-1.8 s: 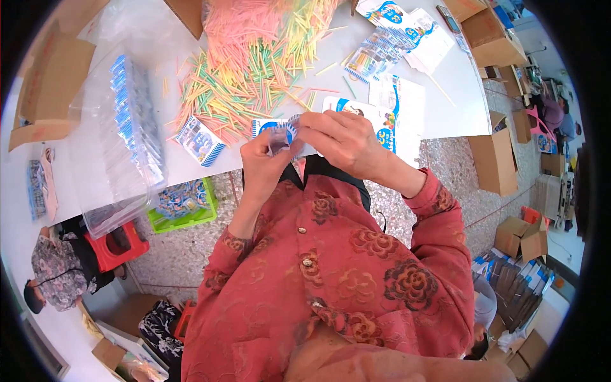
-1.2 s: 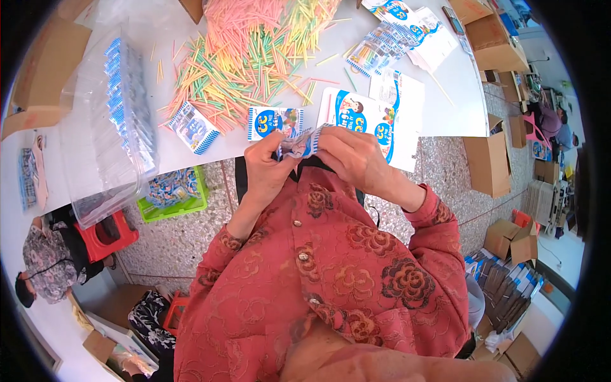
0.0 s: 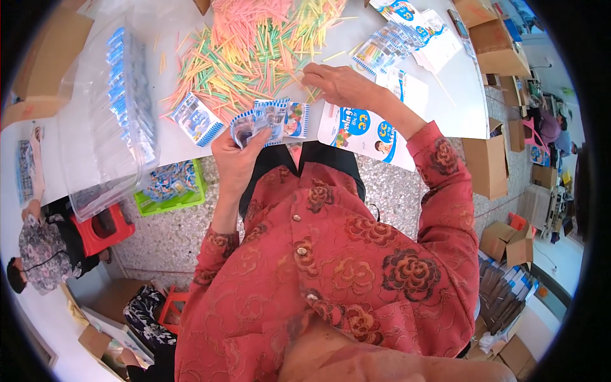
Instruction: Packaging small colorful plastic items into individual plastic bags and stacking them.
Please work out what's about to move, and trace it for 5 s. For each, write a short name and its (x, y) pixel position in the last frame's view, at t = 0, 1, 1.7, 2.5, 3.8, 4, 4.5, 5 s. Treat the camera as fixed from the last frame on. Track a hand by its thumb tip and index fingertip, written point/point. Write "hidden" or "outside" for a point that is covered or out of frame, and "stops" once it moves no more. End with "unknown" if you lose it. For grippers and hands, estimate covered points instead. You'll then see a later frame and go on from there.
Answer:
small clear plastic bag with blue striped edges: (259, 123) (256, 128) (255, 128) (257, 127) (277, 117) (278, 116) (270, 105) (277, 110)
bunch of colorful plastic sticks: hidden hidden hidden (285, 70) (329, 53) (342, 50) (342, 72) (320, 78)
left hand: (266, 131)/(262, 121) (265, 136)/(260, 124) (262, 135)/(257, 125) (263, 133)/(258, 120) (282, 126)/(279, 112) (285, 124)/(280, 112) (283, 114)/(274, 108) (283, 112)/(275, 110)
right hand: (323, 89)/(311, 83) (290, 65)/(294, 48) (299, 82)/(290, 69) (296, 84)/(291, 82) (323, 59)/(326, 57) (333, 57)/(332, 55) (330, 81)/(326, 82) (308, 89)/(307, 89)

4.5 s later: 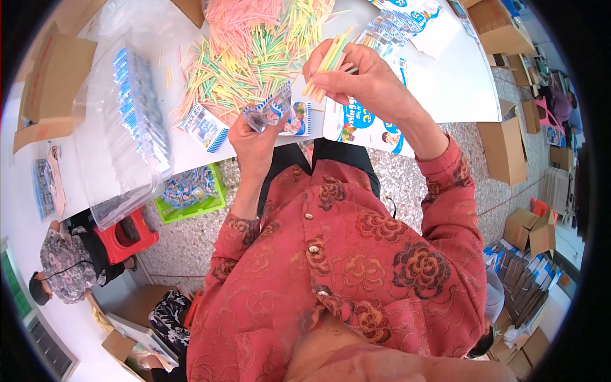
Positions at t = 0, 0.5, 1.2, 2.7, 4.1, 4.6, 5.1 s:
small clear plastic bag with blue striped edges: (269, 108) (277, 112) (276, 108) (282, 92) (293, 105) (290, 116) (299, 119)
bunch of colorful plastic sticks: (327, 67) (308, 76) (321, 70) (293, 74) hidden hidden hidden
left hand: (283, 116)/(273, 110) (283, 113)/(275, 113) (283, 114)/(275, 110) (300, 102)/(294, 88) (299, 113)/(297, 107) (294, 130)/(287, 130) (301, 131)/(296, 129)
right hand: (315, 78)/(313, 79) (297, 88)/(297, 89) (309, 80)/(310, 78) (313, 75)/(304, 66) (307, 107)/(303, 90) (307, 115)/(301, 100) (318, 124)/(316, 107)

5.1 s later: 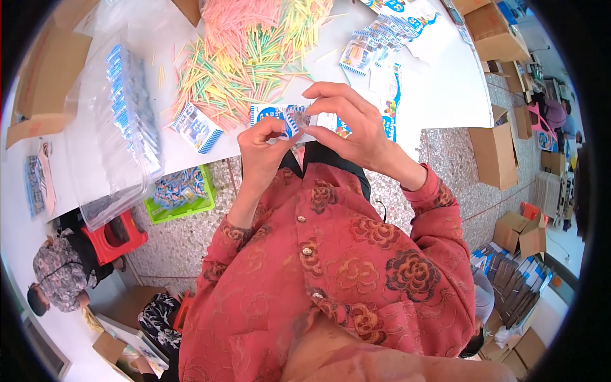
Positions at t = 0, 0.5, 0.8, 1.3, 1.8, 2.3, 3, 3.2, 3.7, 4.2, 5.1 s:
small clear plastic bag with blue striped edges: (293, 121) (296, 126) (300, 130) (274, 146) (241, 146) (253, 144) (251, 144) (251, 143) (255, 143) (254, 142) (259, 118)
left hand: (295, 134)/(290, 131) (294, 137)/(287, 137) (299, 143)/(291, 142) (278, 155)/(274, 152) (248, 156)/(245, 150) (258, 154)/(256, 153) (258, 155)/(256, 145) (258, 155)/(257, 145) (262, 154)/(260, 143) (262, 154)/(259, 141) (267, 132)/(265, 119)
right hand: (313, 128)/(312, 110) (311, 129)/(311, 114) (309, 140)/(307, 129) (305, 107)/(299, 96) (271, 94)/(257, 92) (268, 87)/(272, 77) (265, 87)/(262, 86) (266, 85)/(262, 81) (265, 86)/(261, 81) (266, 83)/(261, 79) (298, 63)/(305, 58)

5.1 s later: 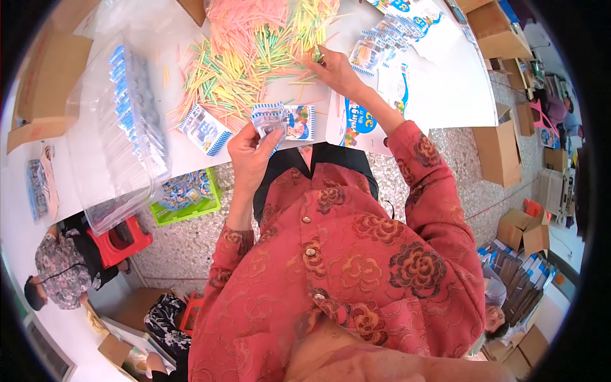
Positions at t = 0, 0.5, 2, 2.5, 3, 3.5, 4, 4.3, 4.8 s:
small clear plastic bag with blue striped edges: (269, 119) (265, 112) (306, 75) (309, 66) (303, 67) (299, 66) (307, 79) (343, 59) (365, 50)
bunch of colorful plastic sticks: (317, 56) (310, 55) (331, 50) (323, 40) (306, 60) (302, 76) (306, 88) (340, 66) (363, 53)
left hand: (278, 133)/(275, 120) (275, 121)/(273, 113) (303, 94)/(298, 92) (305, 86)/(300, 83) (304, 82)/(308, 74) (288, 71)/(304, 72) (305, 89)/(304, 79) (297, 90)/(295, 78) (309, 88)/(311, 81)
right hand: (306, 63)/(313, 58) (309, 61)/(310, 52) (315, 61)/(311, 59) (310, 42)/(290, 49) (324, 35)/(302, 20) (319, 48)/(303, 45) (318, 81)/(316, 74) (351, 61)/(354, 51) (375, 46)/(379, 39)

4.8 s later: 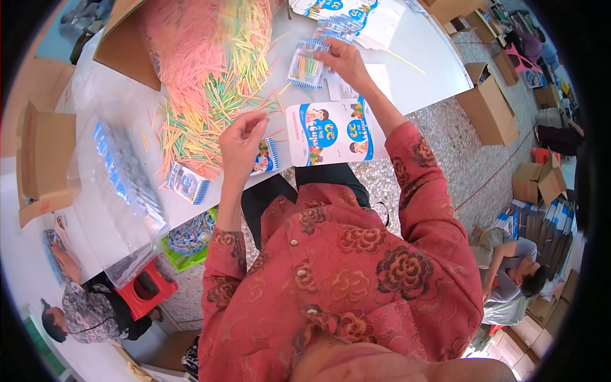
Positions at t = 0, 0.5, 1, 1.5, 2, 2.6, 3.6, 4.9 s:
small clear plastic bag with blue striped edges: (308, 64) (304, 67) (306, 72) (313, 72) (314, 73) (316, 75) stops
stack of filled blue-and-clear bags: (333, 32) (333, 32) (333, 32) (333, 32) (328, 46) (327, 49) (320, 67) (320, 68)
left hand: (260, 122)/(261, 115) (304, 109)/(303, 99) (288, 94)/(285, 79) (305, 77)/(293, 57) (314, 79)/(297, 55) (315, 79)/(300, 54) (321, 88)/(302, 58) (322, 88)/(303, 64)
right hand: (315, 57)/(318, 48) (312, 61)/(315, 51) (313, 65)/(317, 58) (321, 62)/(324, 54) (348, 43)/(355, 41) (336, 36)/(338, 40) (323, 88)/(322, 61) (322, 85)/(320, 63)

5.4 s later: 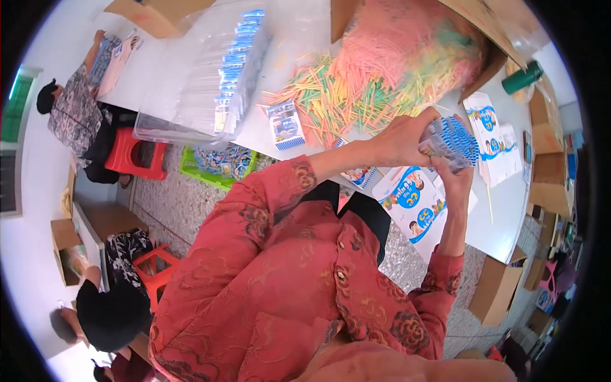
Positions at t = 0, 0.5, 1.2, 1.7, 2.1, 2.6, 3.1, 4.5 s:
small clear plastic bag with blue striped edges: (440, 148) (208, 90) (230, 115) (229, 118) (228, 115) (227, 115) (230, 122) (244, 112)
stack of filled blue-and-clear bags: (451, 143) (207, 78) (229, 108) (227, 111) (224, 105) (223, 108) (227, 110) (239, 100)
left hand: (431, 167)/(433, 127) (212, 101)/(212, 78) (226, 131)/(232, 112) (225, 132)/(232, 111) (227, 131)/(234, 111) (214, 132)/(225, 114) (227, 104)/(229, 93) (242, 130)/(235, 98)
right hand: (430, 158)/(449, 124) (421, 148)/(421, 128) (356, 125)/(351, 115) (322, 102)/(318, 90) (235, 112)/(233, 88) (238, 113)/(229, 97) (237, 114)/(225, 104) (250, 94)/(274, 59)

